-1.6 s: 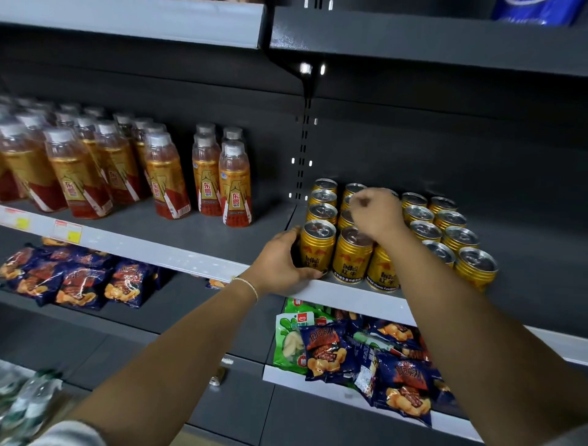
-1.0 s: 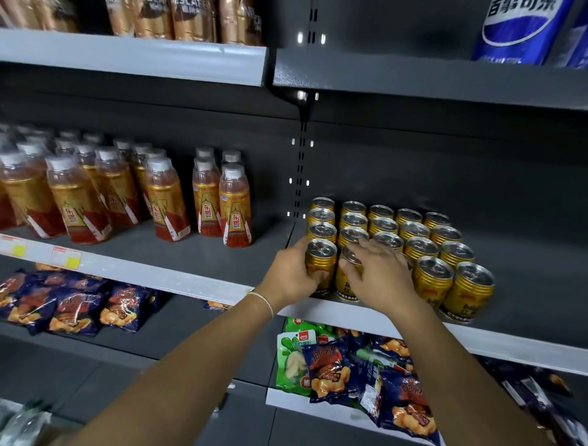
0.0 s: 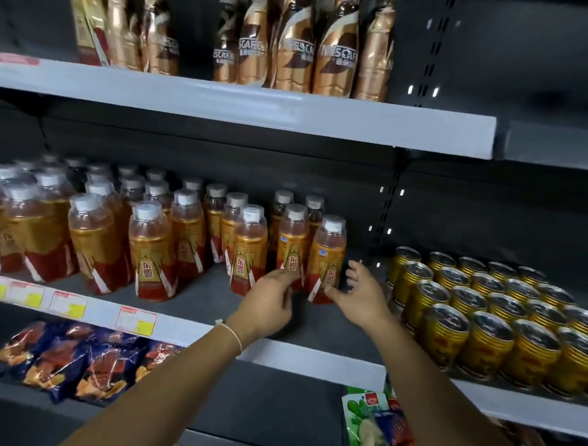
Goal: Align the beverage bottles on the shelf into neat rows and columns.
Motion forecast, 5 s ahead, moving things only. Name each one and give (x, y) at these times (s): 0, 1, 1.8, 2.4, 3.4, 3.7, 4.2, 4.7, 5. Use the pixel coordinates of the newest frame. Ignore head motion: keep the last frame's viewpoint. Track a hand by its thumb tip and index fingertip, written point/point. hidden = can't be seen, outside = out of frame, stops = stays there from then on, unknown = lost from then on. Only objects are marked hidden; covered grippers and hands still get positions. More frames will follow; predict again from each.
amber drink bottle with gold and red label: (326, 260) (349, 245) (346, 239) (347, 218) stops
amber drink bottle with gold and red label: (292, 246) (292, 246) (293, 241) (292, 246) (336, 259) (343, 257) (348, 258) (347, 257) (347, 242)
left hand: (288, 290)/(301, 271) (314, 282)/(314, 268) (307, 278)/(305, 265) (291, 290)/(273, 252) (311, 288)/(325, 268) (317, 286)/(328, 259) (321, 288)/(328, 260) (319, 284)/(323, 258) (248, 272)/(258, 260)
right hand: (322, 292)/(346, 264) (333, 267)/(354, 261) (330, 261)/(355, 255) (325, 270)/(325, 258) (327, 288)/(339, 280) (335, 284)/(350, 276) (340, 286)/(352, 275) (341, 284)/(355, 271) (328, 269)/(338, 258)

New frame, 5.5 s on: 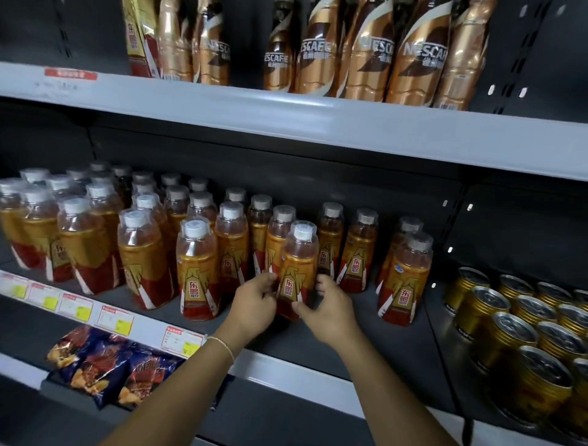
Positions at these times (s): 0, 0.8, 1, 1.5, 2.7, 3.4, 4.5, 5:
amber drink bottle with gold and red label: (298, 269) (379, 295) (408, 306) (413, 302) (418, 285) stops
amber drink bottle with gold and red label: (278, 239) (278, 239) (278, 239) (278, 239) (278, 239) (281, 249) (394, 330) (415, 333)
left hand: (267, 295)/(281, 278) (361, 297)/(366, 287) (389, 315)/(388, 298) (397, 316)/(393, 300) (268, 283)/(268, 250) (259, 290)/(254, 255) (375, 372)/(375, 326) (401, 376)/(393, 332)
right hand: (292, 304)/(305, 281) (359, 332)/(373, 303) (389, 345)/(401, 315) (394, 338)/(408, 306) (311, 283)/(321, 257) (267, 275)/(284, 263) (392, 370)/(399, 338) (418, 380)/(431, 344)

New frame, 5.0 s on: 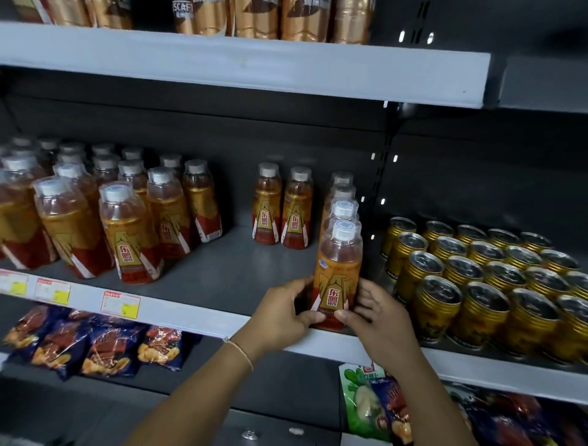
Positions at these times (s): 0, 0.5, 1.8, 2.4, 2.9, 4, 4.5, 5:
left hand: (323, 312)/(320, 276) (325, 313)/(318, 274) (307, 177)/(306, 164) (313, 180)/(309, 180) (312, 182)/(312, 180) (309, 179)/(307, 179) (255, 212)/(251, 207) (271, 225)/(258, 215)
right hand: (337, 314)/(346, 281) (336, 313)/(346, 281) (297, 173)/(301, 169) (330, 185)/(329, 182) (329, 185)/(330, 183) (327, 187)/(328, 186) (280, 196)/(276, 181) (266, 253)/(277, 232)

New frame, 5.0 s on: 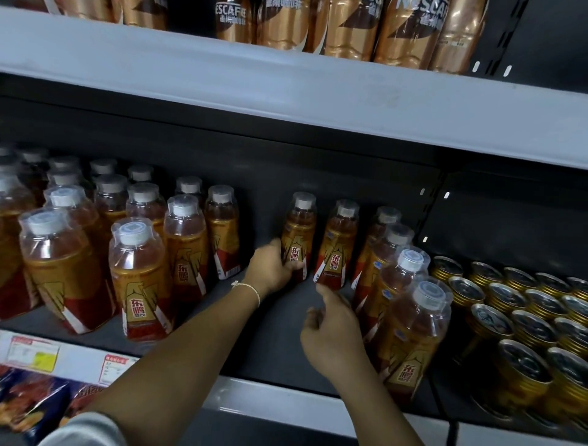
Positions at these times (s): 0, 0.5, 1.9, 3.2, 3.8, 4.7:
amber drink bottle with gold and red label: (141, 280) (141, 280) (161, 299) (342, 267) stops
left hand: (302, 262)/(284, 249) (272, 261)/(273, 240) (164, 331)/(161, 283) (333, 302)/(326, 271) (337, 301)/(323, 266) (278, 286)/(284, 263)
right hand: (310, 306)/(319, 277) (309, 317)/(305, 281) (192, 312)/(185, 308) (344, 317)/(354, 293) (341, 321)/(349, 296) (323, 321)/(336, 296)

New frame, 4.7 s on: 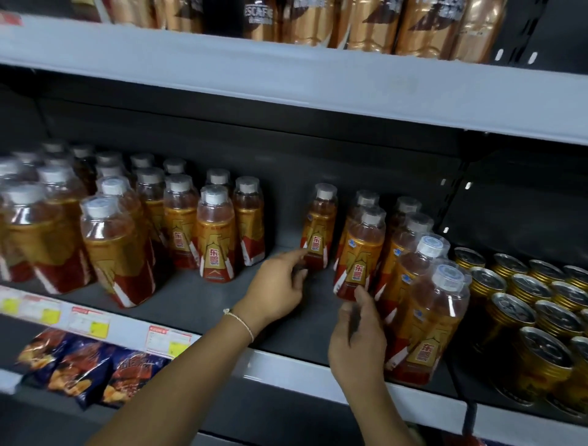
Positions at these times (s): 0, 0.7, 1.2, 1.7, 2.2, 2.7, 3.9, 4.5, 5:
amber drink bottle with gold and red label: (216, 234) (218, 235) (220, 240) (244, 255) (300, 277) (336, 278) (362, 277) stops
left hand: (301, 271)/(307, 250) (199, 278)/(190, 242) (192, 276)/(194, 244) (222, 269)/(230, 254) (302, 277)/(294, 247) (337, 274)/(335, 248) (338, 305)/(337, 284) (342, 307)/(338, 283) (343, 306)/(337, 282)
right hand: (344, 304)/(356, 282) (229, 263)/(245, 242) (217, 270)/(234, 243) (241, 281)/(254, 255) (299, 301)/(309, 271) (334, 319)/(351, 290) (346, 341)/(344, 325) stops

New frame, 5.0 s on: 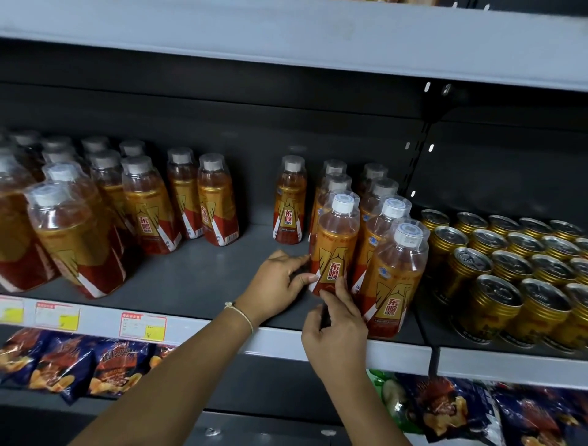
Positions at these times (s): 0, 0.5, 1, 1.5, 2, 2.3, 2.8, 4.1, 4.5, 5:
amber drink bottle with gold and red label: (218, 200) (218, 200) (209, 199) (207, 200) (212, 231) (223, 251) (278, 271) (333, 278) (340, 278) (340, 279)
left hand: (316, 274)/(310, 252) (218, 227)/(217, 246) (175, 250)/(181, 216) (181, 249)/(187, 219) (199, 238)/(199, 215) (231, 250)/(229, 222) (288, 269)/(279, 239) (319, 313)/(313, 284) (325, 314)/(320, 285) (327, 315)/(322, 284)
right hand: (319, 308)/(320, 291) (263, 278)/(265, 260) (208, 226)/(230, 209) (208, 223)/(229, 208) (220, 259)/(217, 230) (231, 280)/(228, 248) (281, 300)/(286, 273) (352, 343)/(345, 308) (349, 347)/(350, 311) (344, 349)/(348, 313)

